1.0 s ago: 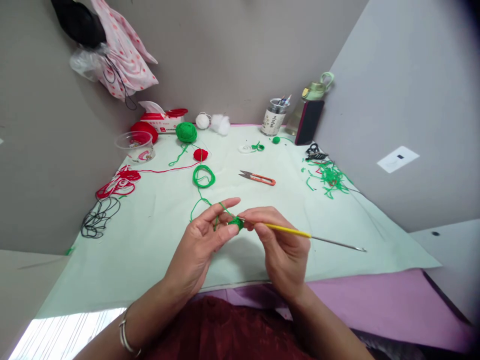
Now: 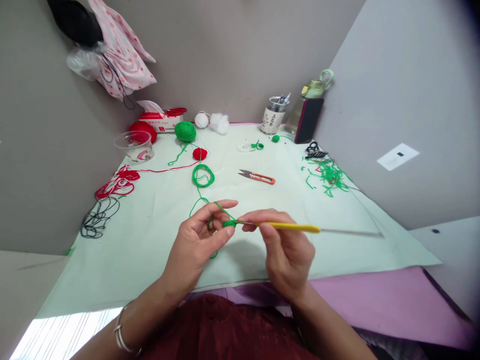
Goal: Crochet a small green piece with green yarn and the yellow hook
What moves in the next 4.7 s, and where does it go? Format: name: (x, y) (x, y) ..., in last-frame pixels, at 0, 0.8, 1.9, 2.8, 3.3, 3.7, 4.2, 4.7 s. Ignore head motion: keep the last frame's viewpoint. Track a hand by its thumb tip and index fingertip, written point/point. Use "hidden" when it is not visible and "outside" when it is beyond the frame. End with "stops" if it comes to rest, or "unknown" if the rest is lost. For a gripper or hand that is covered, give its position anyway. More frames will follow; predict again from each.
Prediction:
yellow crochet hook: (301, 228) (263, 266) (301, 236) (292, 212) (256, 269) (289, 227) (284, 225) (295, 249)
right hand: (259, 222)/(245, 220) (246, 228)/(231, 226) (258, 224)/(243, 221) (260, 212)/(248, 215) (243, 233)/(228, 230) (248, 221)/(236, 219) (254, 217)/(242, 218) (256, 230)/(241, 229)

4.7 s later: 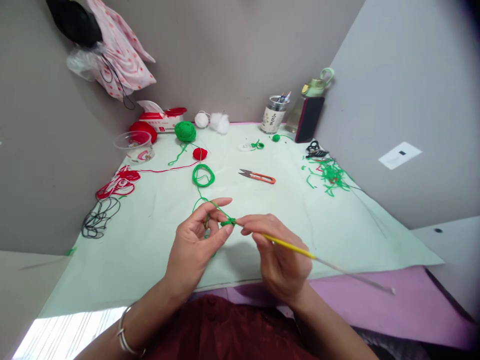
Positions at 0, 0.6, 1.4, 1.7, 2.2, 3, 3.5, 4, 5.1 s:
yellow crochet hook: (296, 249) (274, 272) (307, 229) (289, 223) (296, 213) (290, 274) (301, 228) (289, 219) (282, 262)
small green crochet piece: (227, 223) (231, 227) (227, 219) (237, 224) (237, 226) (228, 224) (235, 224) stops
left hand: (235, 222)/(231, 201) (242, 228)/(235, 202) (234, 214)/(237, 201) (243, 221)/(240, 201) (239, 223)/(240, 205) (238, 225)/(231, 200) (245, 222)/(241, 197) (241, 221)/(241, 200) (238, 219)/(239, 199)
right hand: (257, 230)/(241, 229) (244, 237)/(227, 232) (259, 220)/(246, 218) (246, 220)/(240, 221) (264, 212)/(253, 213) (248, 238)/(232, 233) (258, 218)/(245, 220) (258, 214)/(247, 217) (251, 230)/(236, 226)

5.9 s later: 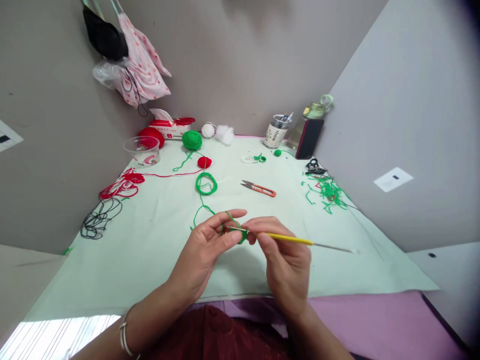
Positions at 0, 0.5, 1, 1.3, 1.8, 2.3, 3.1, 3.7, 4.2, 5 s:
yellow crochet hook: (295, 240) (304, 254) (294, 237) (285, 265) (296, 223) (302, 257) (267, 275) (292, 223) (281, 274) (290, 240)
small green crochet piece: (242, 235) (234, 233) (240, 235) (239, 234) (238, 232) (232, 231) (235, 232) (236, 233) (241, 241) (238, 233)
right hand: (264, 228)/(253, 229) (260, 239)/(247, 234) (260, 228)/(249, 230) (254, 237)/(244, 231) (269, 222)/(257, 225) (259, 241)/(246, 236) (248, 237)/(236, 230) (267, 222)/(253, 224) (253, 241)/(240, 236) (259, 229)/(249, 229)

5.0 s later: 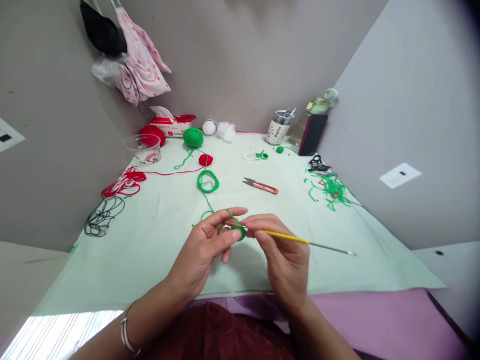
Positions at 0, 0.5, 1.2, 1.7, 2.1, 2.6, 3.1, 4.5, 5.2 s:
yellow crochet hook: (293, 238) (303, 241) (276, 262) (297, 229) (304, 226) (264, 279) (302, 229) (304, 226) (306, 259)
right hand: (261, 227)/(251, 227) (260, 232)/(247, 228) (250, 233)/(239, 227) (262, 222)/(251, 223) (272, 224)/(256, 225) (249, 240)/(235, 234) (269, 222)/(257, 221) (269, 221)/(257, 222) (263, 241)/(248, 234)

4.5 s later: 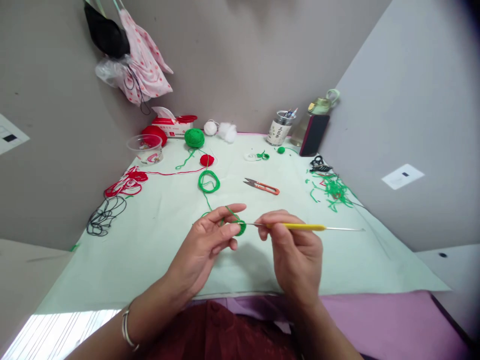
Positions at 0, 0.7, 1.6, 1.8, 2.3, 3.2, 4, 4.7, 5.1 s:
yellow crochet hook: (306, 227) (308, 260) (307, 228) (298, 217) (277, 271) (311, 233) (297, 245) (297, 220) (309, 232)
small green crochet piece: (241, 228) (235, 229) (242, 234) (244, 236) (241, 241) (240, 232) (247, 237) (246, 237) (241, 235)
left hand: (245, 223)/(245, 209) (241, 229)/(243, 213) (251, 230)/(251, 207) (253, 235)/(253, 210) (247, 222)/(246, 207) (246, 222)/(243, 221) (254, 230)/(247, 204) (248, 232)/(250, 214) (243, 231)/(246, 215)
right hand: (270, 222)/(258, 223) (265, 242)/(250, 234) (276, 224)/(263, 224) (279, 217)/(266, 224) (255, 234)/(242, 231) (274, 224)/(264, 224) (259, 233)/(247, 227) (275, 218)/(262, 223) (274, 227)/(260, 229)

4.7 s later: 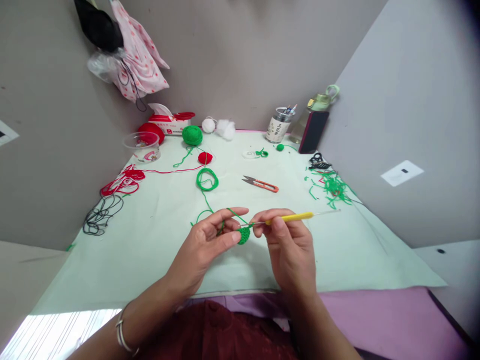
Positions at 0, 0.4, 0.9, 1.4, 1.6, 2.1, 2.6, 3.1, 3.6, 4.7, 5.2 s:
yellow crochet hook: (296, 217) (308, 229) (313, 242) (299, 216) (304, 222) (288, 302) (312, 231) (313, 235) (298, 216) (303, 227) (296, 228)
small green crochet piece: (244, 235) (239, 233) (239, 235) (240, 232) (238, 232) (233, 229) (236, 229) (234, 225) (241, 233) stops
left hand: (246, 230)/(248, 212) (241, 229)/(244, 212) (244, 229)/(242, 207) (244, 230)/(243, 207) (243, 229)/(243, 209) (239, 233)/(239, 216) (242, 225)/(243, 205) (244, 222)/(245, 207) (244, 225)/(247, 212) (248, 231)/(250, 212) (244, 227)/(246, 206)
right hand: (274, 216)/(260, 220) (272, 225)/(258, 227) (269, 232)/(255, 231) (275, 215)/(261, 222) (274, 221)/(260, 225) (248, 255)/(239, 244) (273, 226)/(258, 226) (267, 226)/(256, 223) (276, 216)/(261, 221) (268, 224)/(255, 223) (261, 223)/(247, 223)

